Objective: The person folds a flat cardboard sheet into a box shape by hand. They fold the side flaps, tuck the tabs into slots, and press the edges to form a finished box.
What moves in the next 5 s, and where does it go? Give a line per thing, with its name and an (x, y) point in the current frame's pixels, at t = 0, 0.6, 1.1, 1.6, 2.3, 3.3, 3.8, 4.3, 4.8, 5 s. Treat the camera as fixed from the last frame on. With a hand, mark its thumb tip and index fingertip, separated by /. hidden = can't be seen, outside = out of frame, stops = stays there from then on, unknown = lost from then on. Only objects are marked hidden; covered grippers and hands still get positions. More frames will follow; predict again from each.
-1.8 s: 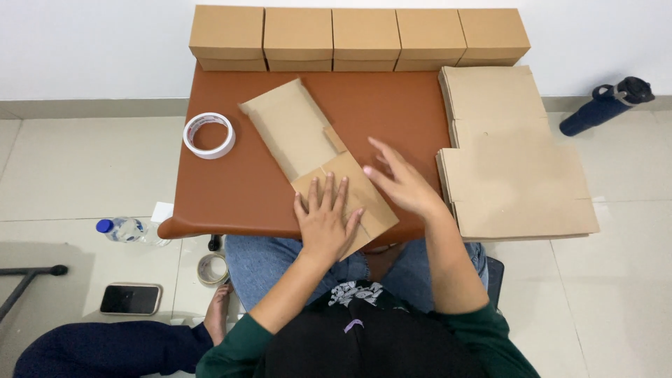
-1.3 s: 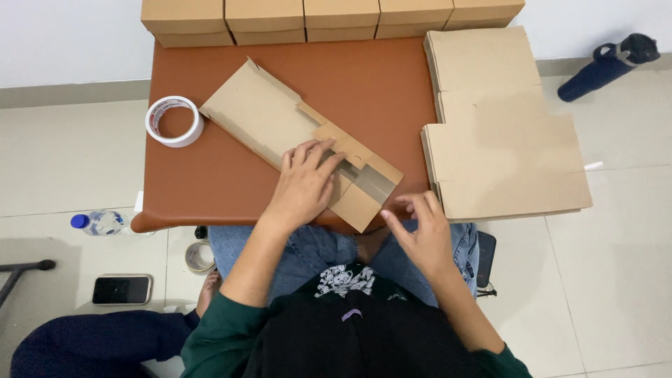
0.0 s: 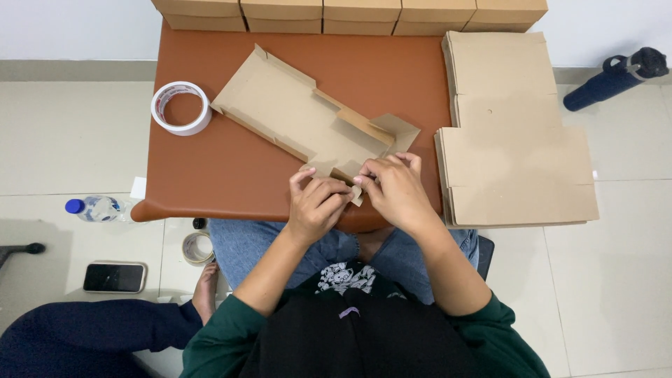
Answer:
brown cardboard box blank: (313, 124) (310, 124) (310, 121) (310, 120) (331, 119) (320, 124) (314, 121) (314, 136) (309, 141) (310, 138)
left hand: (352, 193)/(347, 202) (352, 189)/(345, 196) (349, 193)/(350, 181) (351, 192)/(342, 190) (347, 209)/(348, 186) (336, 185)/(335, 183) (325, 186)/(320, 186) (303, 194)/(300, 197) (292, 192)/(289, 199) (297, 195)/(291, 200)
right hand: (358, 179)/(363, 185) (362, 182)/(362, 186) (360, 180)/(362, 182) (374, 165)/(364, 167) (419, 189)/(388, 184) (368, 223)/(364, 191) (351, 196)/(349, 193) (319, 215)/(318, 211) (302, 215)/(301, 212) (303, 216)/(300, 209)

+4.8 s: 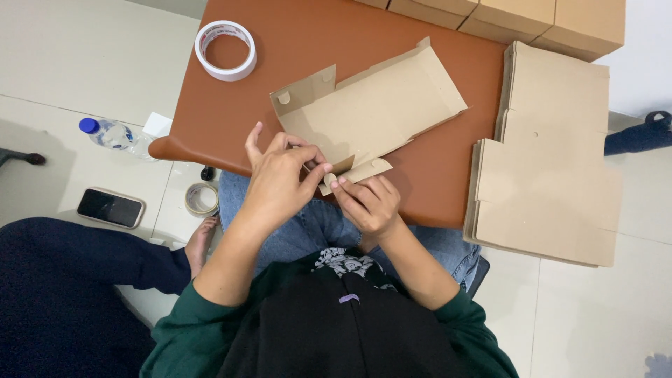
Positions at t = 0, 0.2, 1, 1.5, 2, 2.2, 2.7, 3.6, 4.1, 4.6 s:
brown cardboard box blank: (361, 117) (361, 114) (361, 112) (370, 107) (373, 100) (372, 98) (373, 100) (371, 113) (377, 115) (378, 109)
left hand: (329, 165)/(324, 171) (332, 169)/(324, 173) (333, 166)/(326, 170) (338, 186)/(341, 170) (331, 176)/(333, 164) (333, 176)/(328, 164) (331, 168)/(326, 169) (347, 154)/(345, 155) (347, 159)/(351, 159) (357, 164)/(356, 171)
right hand: (335, 191)/(333, 188) (335, 192)/(332, 185) (336, 189)/(335, 186) (343, 177)/(341, 179) (334, 166)/(330, 171) (333, 163)/(330, 166) (338, 145)/(330, 153) (397, 158)/(399, 155) (402, 158)/(404, 156) (365, 158)/(368, 159)

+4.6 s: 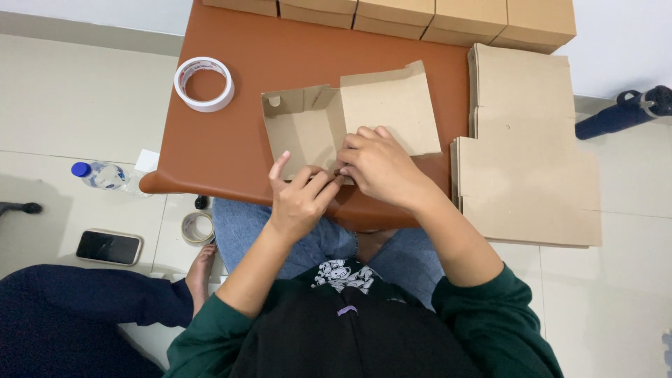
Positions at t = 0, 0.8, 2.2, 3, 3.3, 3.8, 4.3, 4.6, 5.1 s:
brown cardboard box blank: (350, 124) (343, 131) (336, 127) (338, 122) (334, 120) (337, 124) (325, 121) (323, 123) (326, 129)
left hand: (336, 177)/(336, 184) (330, 187)/(334, 191) (326, 178)/(328, 179) (332, 178)/(325, 172) (332, 174)/(324, 161) (267, 158)/(282, 163) (352, 186)/(346, 186) (336, 178)/(338, 164) (331, 171)/(327, 169)
right hand: (344, 171)/(347, 172) (338, 174)/(340, 176) (343, 164)/(340, 170) (340, 160)/(329, 169) (338, 172)/(337, 167) (374, 139)/(376, 143) (372, 178)/(369, 149) (376, 181)/(371, 176) (349, 180)/(350, 182)

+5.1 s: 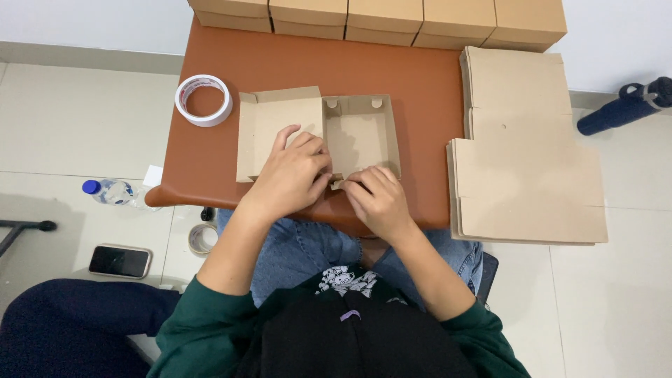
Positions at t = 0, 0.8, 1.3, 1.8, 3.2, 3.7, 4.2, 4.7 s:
left hand: (327, 177)/(323, 175) (337, 177)/(342, 171) (336, 184)/(337, 172) (337, 178)/(336, 174) (282, 202)/(275, 191) (276, 189)/(274, 190) (283, 186)/(281, 188) (287, 187)/(286, 189)
right hand: (345, 185)/(346, 187) (346, 181)/(350, 192) (355, 163)/(347, 153) (341, 170)/(337, 170) (298, 193)/(294, 193) (296, 196)/(297, 199) (293, 194)/(298, 205) (295, 193)/(296, 204)

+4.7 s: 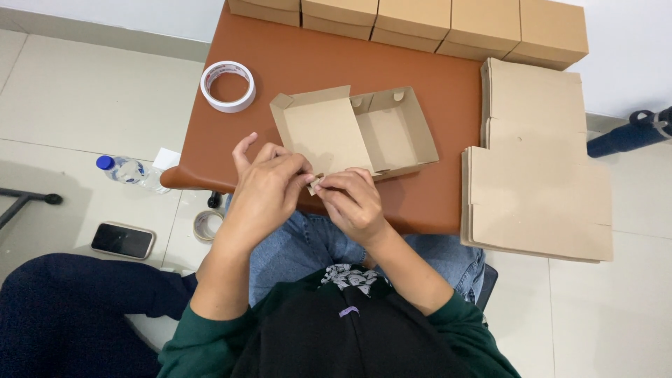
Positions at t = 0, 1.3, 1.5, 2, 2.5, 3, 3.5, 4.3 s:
brown cardboard box blank: (356, 135) (361, 129) (362, 128) (367, 133) (377, 162) (391, 135) (389, 127) (384, 127)
left hand: (310, 178)/(309, 180) (323, 190)/(322, 187) (326, 191)/(318, 185) (328, 184)/(321, 177) (303, 188)/(314, 184) (411, 194)/(411, 186) (414, 188)/(413, 189) (415, 188)/(417, 192)
right hand: (317, 184)/(318, 196) (332, 186)/(332, 187) (331, 180)/(331, 186) (329, 188)/(325, 186) (394, 224)/(390, 227) (469, 163)/(455, 146) (430, 184)/(433, 181) (425, 182)/(426, 182)

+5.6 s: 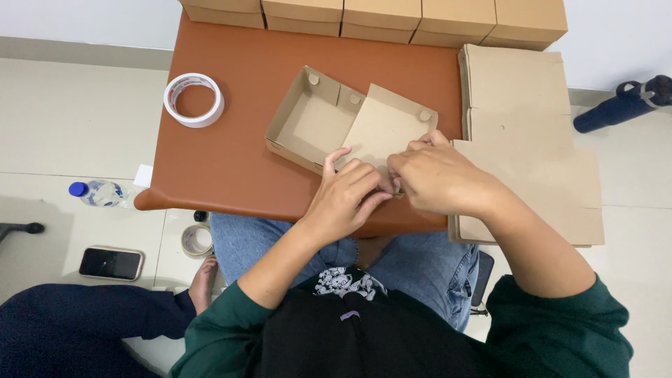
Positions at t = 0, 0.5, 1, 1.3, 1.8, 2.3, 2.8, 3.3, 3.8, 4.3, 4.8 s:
brown cardboard box blank: (351, 129) (344, 126) (345, 120) (346, 118) (348, 119) (347, 130) (342, 156) stops
left hand: (390, 195)/(386, 191) (387, 175)/(386, 169) (298, 182)/(309, 181) (338, 191)/(350, 190) (307, 87)/(297, 80) (295, 113)/(297, 100) (289, 137)/(303, 122) (294, 199)/(304, 165) (302, 191)/(305, 172) (311, 193)/(304, 174) (303, 186)/(297, 167)
right hand: (397, 181)/(402, 187) (405, 175)/(404, 175) (415, 121)/(451, 72) (381, 146)/(403, 110) (389, 113)/(400, 96) (392, 128)/(389, 103) (389, 139)/(377, 125) (384, 202)/(382, 167) (386, 194)/(377, 176) (382, 193)/(377, 178) (378, 190)/(374, 178)

